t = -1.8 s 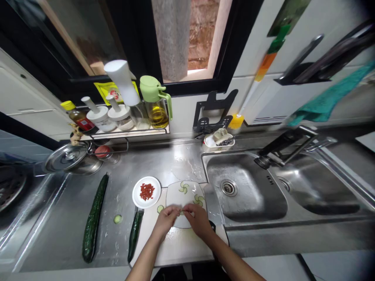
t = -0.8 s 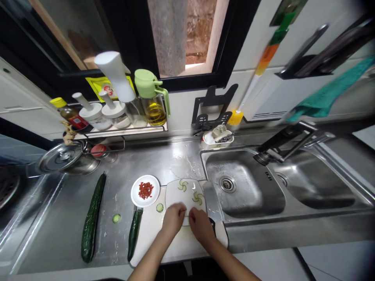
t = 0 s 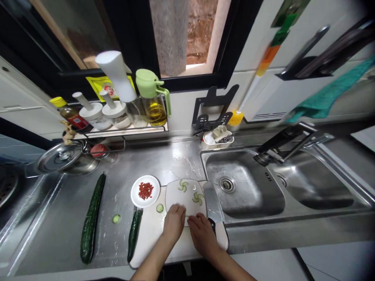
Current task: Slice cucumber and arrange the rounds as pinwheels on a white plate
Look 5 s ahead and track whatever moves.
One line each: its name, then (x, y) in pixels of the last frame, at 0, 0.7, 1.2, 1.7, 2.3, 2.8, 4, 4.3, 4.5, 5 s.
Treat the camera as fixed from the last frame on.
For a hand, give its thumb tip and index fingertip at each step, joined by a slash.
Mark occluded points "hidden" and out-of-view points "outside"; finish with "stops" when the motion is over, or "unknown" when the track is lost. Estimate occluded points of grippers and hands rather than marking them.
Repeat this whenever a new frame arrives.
thin cucumber slice: (160, 208) (160, 208) (160, 208) (160, 208) (181, 211) (183, 212) (187, 218) stops
left hand: (183, 211)/(186, 214) (173, 208)/(176, 205) (158, 210)/(159, 205) (158, 210)/(160, 211) (180, 212)/(177, 212) (180, 209)/(182, 210) (182, 220)/(186, 221) (182, 220)/(186, 221) (182, 220)/(185, 220) (162, 211)/(162, 207)
right hand: (194, 226)/(187, 221) (194, 226)/(188, 221) (195, 228)/(189, 225) (194, 227)/(187, 226) (184, 211)/(182, 210) (186, 212)/(184, 214) (190, 211)/(189, 213) (189, 211)/(189, 213) (189, 211)/(190, 214) (193, 213)/(193, 216)

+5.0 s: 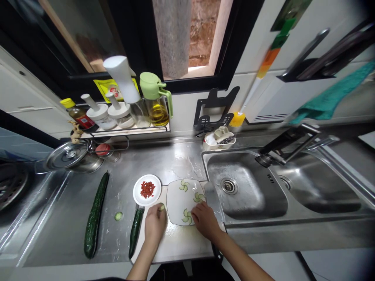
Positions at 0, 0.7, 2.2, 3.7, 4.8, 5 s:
thin cucumber slice: (162, 207) (162, 206) (176, 209) (172, 201) stops
left hand: (163, 210)/(164, 206) (158, 209)/(160, 208) (173, 210)/(173, 205) (168, 201)/(169, 199) (159, 208)/(159, 207) (160, 208)/(160, 209)
right hand: (194, 213)/(193, 216) (195, 217)/(194, 221) (182, 208)/(181, 211) (177, 198)/(176, 200) (186, 217)/(180, 217) (185, 217)/(180, 217)

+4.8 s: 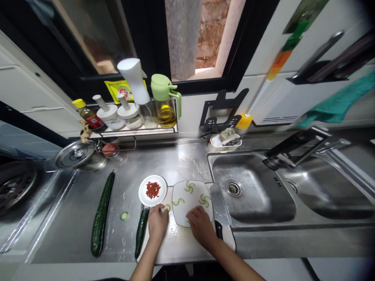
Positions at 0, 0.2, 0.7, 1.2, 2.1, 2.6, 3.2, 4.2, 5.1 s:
thin cucumber slice: (168, 208) (168, 208) (177, 213) (176, 217) (179, 206) (179, 202) stops
left hand: (165, 209)/(164, 208) (166, 209)/(166, 210) (176, 216)/(174, 217) (173, 210)/(175, 217) (177, 204)/(176, 205) (176, 199)/(178, 200) (175, 198)/(178, 199) (166, 197)/(168, 197) (153, 200)/(155, 201)
right hand: (192, 219)/(186, 219) (192, 219)/(186, 219) (184, 215)/(178, 212) (182, 219)/(180, 221) (185, 212)/(182, 213) (185, 205)/(181, 208) (184, 204)/(180, 207) (185, 207)/(182, 209) (188, 215)/(185, 217)

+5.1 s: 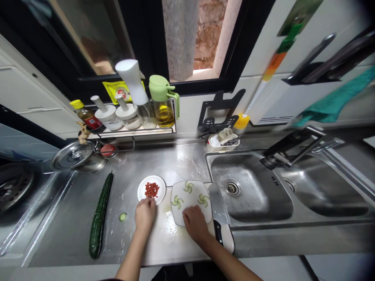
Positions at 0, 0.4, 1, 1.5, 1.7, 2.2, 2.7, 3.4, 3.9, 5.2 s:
small red chili piece: (151, 200) (176, 204) (177, 204) (177, 203) (177, 203) (177, 203) hidden hidden (178, 202) (177, 202)
left hand: (152, 200)/(154, 201) (175, 204)/(177, 208) (176, 203)/(178, 206) (175, 204)/(178, 202) (174, 204)/(178, 204) (175, 203)/(178, 203) (175, 203)/(179, 202) (174, 203)/(178, 202) (174, 203)/(178, 201) (155, 198)/(156, 197)
right hand: (187, 214)/(184, 217) (186, 210)/(182, 212) (183, 206)/(177, 203) (183, 206)/(178, 203) (183, 207)/(178, 203) (183, 206)/(178, 203) (184, 206)/(178, 203) (184, 206)/(178, 204) (184, 206)/(178, 203) (187, 211)/(182, 210)

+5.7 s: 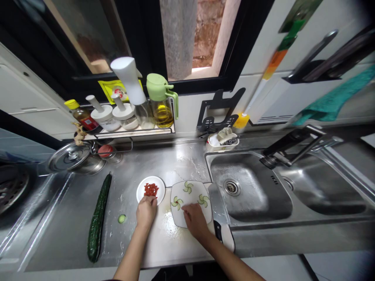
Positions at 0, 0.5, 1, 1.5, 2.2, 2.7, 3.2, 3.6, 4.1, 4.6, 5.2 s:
small red chili piece: (155, 198) (169, 193) (189, 188) stops
left hand: (154, 199)/(156, 198) (169, 194)/(171, 193) (187, 187)/(189, 188) (187, 188)/(188, 189) (176, 194)/(179, 192) (147, 203)/(147, 203) (148, 202)/(148, 203) (169, 206)/(170, 207) (203, 204)/(204, 207) (202, 202)/(205, 205) (201, 203)/(203, 204)
right hand: (187, 212)/(182, 211) (192, 205)/(187, 204) (195, 195)/(190, 190) (194, 195)/(189, 188) (197, 196)/(192, 190) (194, 208)/(189, 205) (195, 211)/(189, 208) (206, 217)/(200, 213) (212, 211)/(206, 205) (209, 205)/(204, 200) (209, 204)/(203, 200)

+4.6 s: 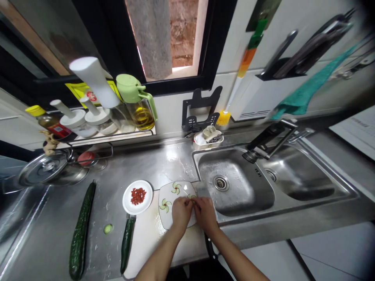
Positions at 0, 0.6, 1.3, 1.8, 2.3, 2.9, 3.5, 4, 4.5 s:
left hand: (189, 201)/(192, 204) (189, 202)/(191, 203) (188, 201)/(191, 202) (168, 205)/(171, 204) (137, 207)/(137, 207) (136, 206)/(137, 208) (175, 220)/(177, 222) (178, 220)/(180, 223) (177, 221)/(180, 222)
right hand: (196, 204)/(191, 199) (196, 203)/(191, 199) (197, 203)/(192, 198) (194, 207)/(189, 203) (181, 220)/(175, 218) (183, 221)/(177, 219) (188, 220)/(183, 218) stops

